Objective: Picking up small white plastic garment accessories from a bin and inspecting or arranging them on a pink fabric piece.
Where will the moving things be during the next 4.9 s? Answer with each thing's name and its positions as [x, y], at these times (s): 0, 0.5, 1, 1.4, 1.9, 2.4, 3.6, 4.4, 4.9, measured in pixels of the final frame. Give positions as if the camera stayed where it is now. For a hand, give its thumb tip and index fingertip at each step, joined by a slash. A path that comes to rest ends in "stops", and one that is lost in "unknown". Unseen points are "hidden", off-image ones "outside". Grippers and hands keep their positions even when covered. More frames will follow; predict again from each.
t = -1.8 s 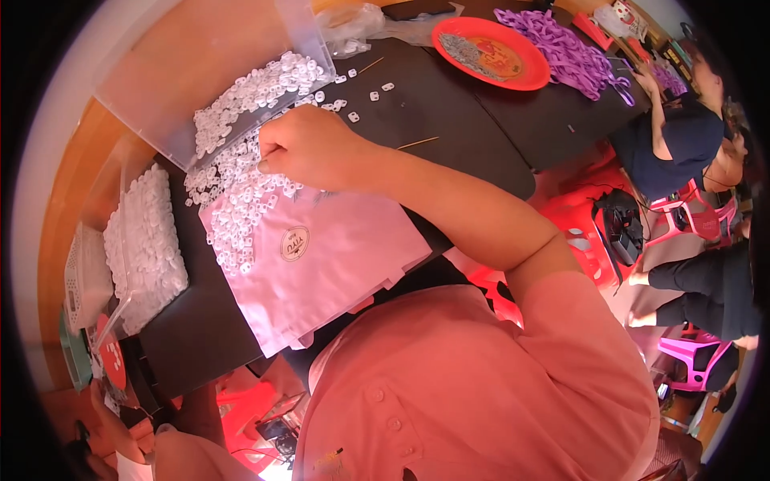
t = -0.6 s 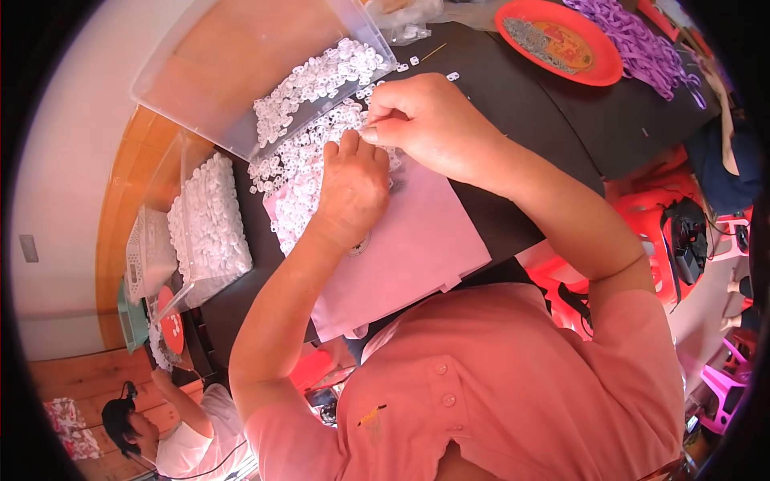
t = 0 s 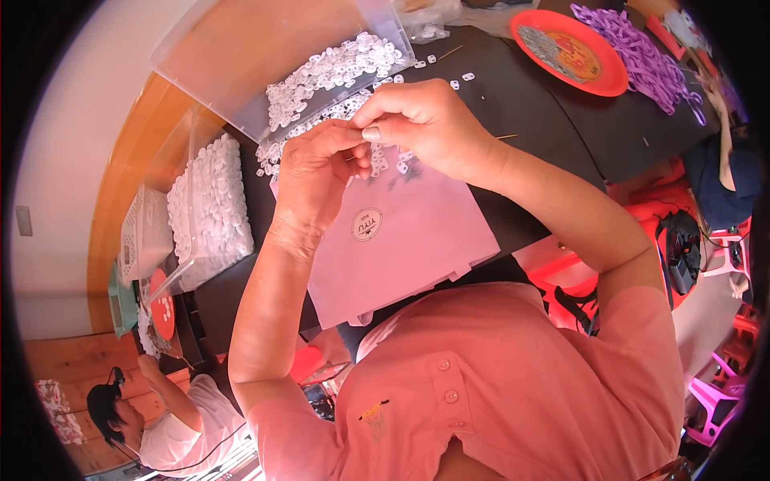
small white plastic buckle base: hidden hidden [364, 159] [329, 161] [330, 167] [330, 168] [341, 172] [349, 181] [354, 186]
left hand: [354, 132]/[365, 138] [372, 167]/[367, 156] [360, 167]/[358, 162] [324, 165]/[327, 157] [328, 172]/[328, 167] [328, 173]/[327, 169] [326, 172]/[338, 170] [305, 169]/[312, 173] [343, 182]/[348, 186]
right hand: [370, 130]/[362, 126] [378, 126]/[383, 127] [373, 143]/[377, 144] [343, 154]/[347, 155] [340, 163]/[343, 160] [342, 164]/[344, 160] [354, 159]/[345, 160] [356, 145]/[350, 139] [377, 84]/[376, 82]

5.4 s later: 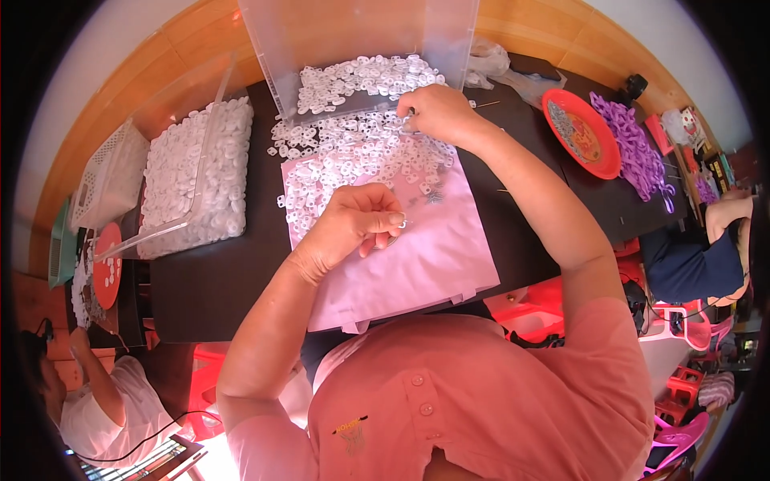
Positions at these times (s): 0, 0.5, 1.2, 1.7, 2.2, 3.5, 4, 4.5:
small white plastic buckle base: [403, 224] [400, 217] [335, 155] [336, 156] [355, 157] [368, 169] [371, 178] [379, 185]
small white plastic buckle cap: hidden hidden [346, 198] [350, 200] [375, 158] [371, 158] [373, 174] [380, 181]
left hand: [401, 219]/[398, 221] [396, 210]/[394, 213] [321, 156]/[335, 154] [320, 156]/[344, 155] [339, 155]/[351, 157] [372, 175]/[366, 159] [381, 191]/[370, 163] [392, 198]/[380, 170]
right hand: [412, 119]/[408, 115] [422, 123]/[413, 119] [349, 196]/[348, 189] [348, 204]/[349, 195] [377, 158]/[375, 152] [383, 160]/[374, 145] [386, 170]/[384, 175] [390, 174]/[391, 192]

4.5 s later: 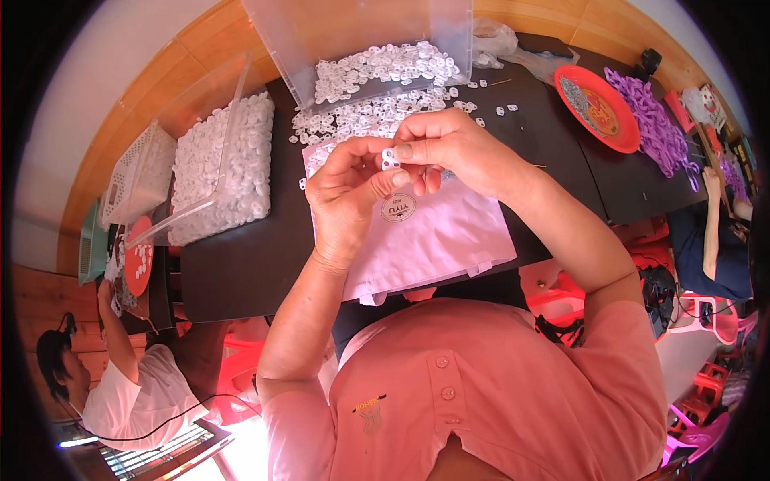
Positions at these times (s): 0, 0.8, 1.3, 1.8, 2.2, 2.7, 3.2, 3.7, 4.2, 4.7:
small white plastic buckle base: [390, 160] [395, 185] [397, 186] [396, 175] [399, 176] [403, 171] [399, 177] hidden hidden hidden
small white plastic buckle cap: [390, 156] [396, 183] [397, 185] [397, 173] [399, 175] [403, 169] [399, 176] hidden hidden hidden
left hand: [403, 172]/[389, 146] [417, 199]/[401, 173] [417, 202]/[401, 179] [412, 191]/[397, 166] [411, 188]/[399, 170] [417, 187]/[400, 165] [418, 186]/[395, 173] [231, 129]/[214, 127] [373, 179]/[370, 173] [400, 181]/[399, 175]
right hand: [398, 149]/[402, 166] [405, 176]/[413, 190] [403, 179]/[410, 192] [405, 162]/[409, 179] [409, 167]/[416, 181] [411, 159]/[415, 172] [408, 171]/[414, 179] [437, 110]/[430, 125] [437, 106]/[435, 123] [425, 123]/[425, 136]

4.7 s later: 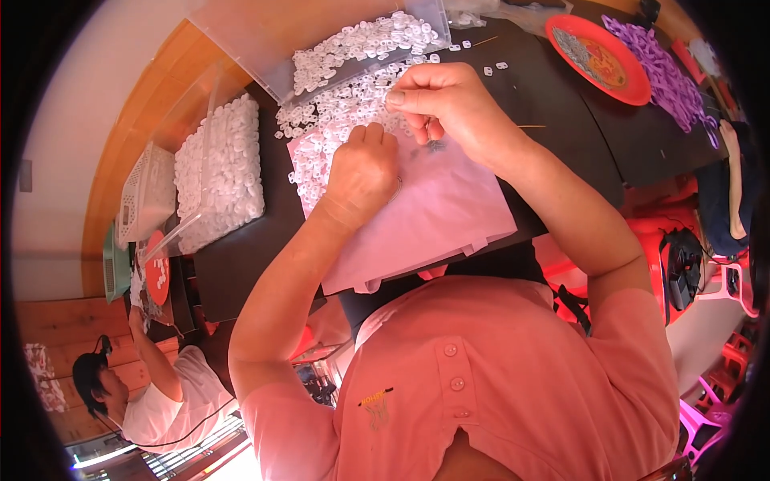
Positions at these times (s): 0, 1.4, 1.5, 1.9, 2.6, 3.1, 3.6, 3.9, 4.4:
left hand: [388, 160]/[386, 154] [360, 142]/[359, 147] [366, 139]/[371, 146] [363, 135]/[367, 135] [364, 141]/[367, 143] [363, 142]/[366, 145] [366, 144]/[369, 147] [365, 143]/[368, 148] [365, 150]/[365, 152]
right hand: [391, 98]/[396, 111] [380, 132]/[379, 130] [381, 131]/[381, 130] [383, 126]/[382, 125] [390, 132]/[383, 128] [390, 137]/[382, 132] [390, 139]/[379, 134] [389, 138]/[379, 135] [380, 145]/[381, 145]

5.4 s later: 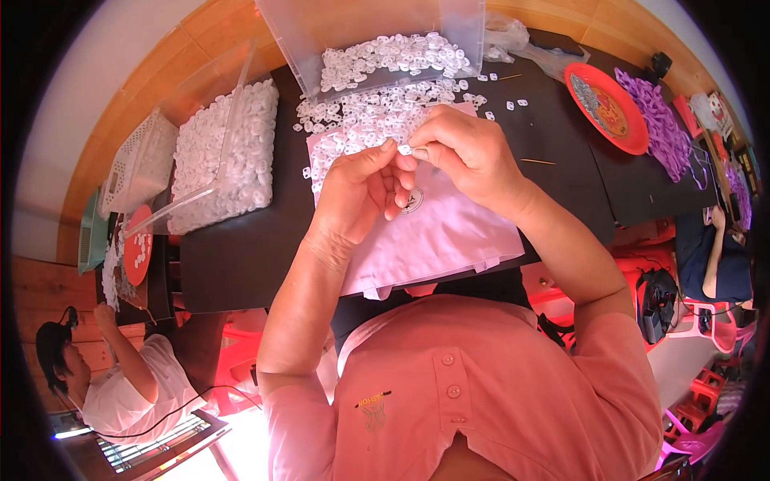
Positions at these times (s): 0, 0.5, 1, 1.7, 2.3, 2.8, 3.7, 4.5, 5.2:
small white plastic buckle base: [404, 149] [403, 158] [396, 160] [400, 159] [441, 186] [441, 182] [351, 131] [378, 137] [378, 136]
small white plastic buckle cap: hidden hidden hidden hidden hidden [357, 136] [362, 158] [390, 121] [382, 129]
left hand: [389, 143]/[407, 163] [395, 150]/[402, 159] [387, 151]/[395, 161] [403, 167]/[403, 169] [441, 193]/[433, 190] [438, 191]/[430, 189] [344, 132]/[354, 135] [376, 139]/[379, 144] [371, 138]/[377, 143]
right hand: [424, 145]/[422, 142] [422, 148]/[419, 143] [408, 153]/[413, 148] [421, 129]/[421, 129] [365, 122]/[360, 119] [365, 135]/[358, 134] [363, 186]/[368, 184] [401, 118]/[396, 126] [394, 128]/[392, 134]

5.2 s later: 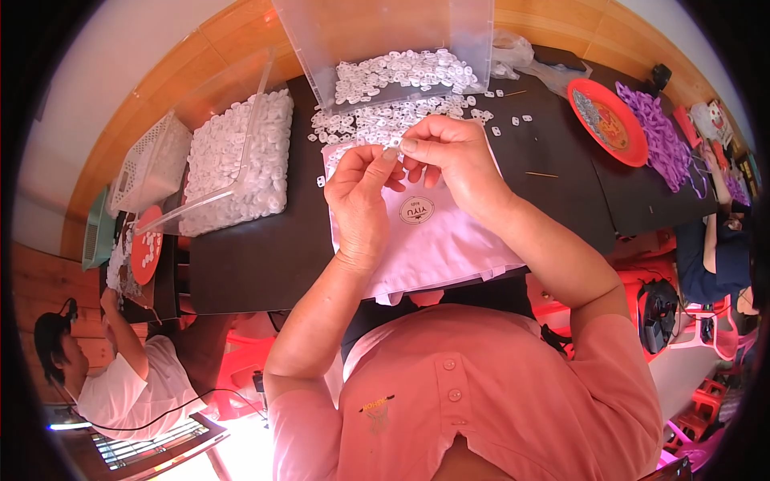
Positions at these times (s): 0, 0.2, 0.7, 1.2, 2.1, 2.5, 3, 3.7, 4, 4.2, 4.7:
small white plastic buckle base: [392, 148] [402, 153] [404, 162] [406, 167] [404, 182] [398, 185] hidden hidden hidden hidden hidden
small white plastic buckle cap: [396, 142] [401, 145] [404, 160] [406, 164] [404, 181] [398, 185] hidden hidden hidden hidden hidden
left hand: [385, 150]/[391, 155] [398, 158]/[392, 145] [412, 175]/[398, 152] [421, 182]/[396, 156] [424, 192]/[401, 175] [420, 193]/[403, 174] [212, 128]/[200, 127] [435, 189]/[435, 186] [431, 186]/[430, 183] [431, 172]/[428, 173] [413, 161]/[410, 167]
right hand: [407, 141]/[405, 147] [412, 140]/[412, 147] [413, 154]/[417, 167] [413, 153]/[413, 170] [414, 172]/[415, 185] [411, 176]/[413, 188] [447, 105]/[441, 119] [470, 129]/[465, 139] [462, 138]/[461, 147] [461, 146]/[459, 145] [444, 156]/[446, 160]

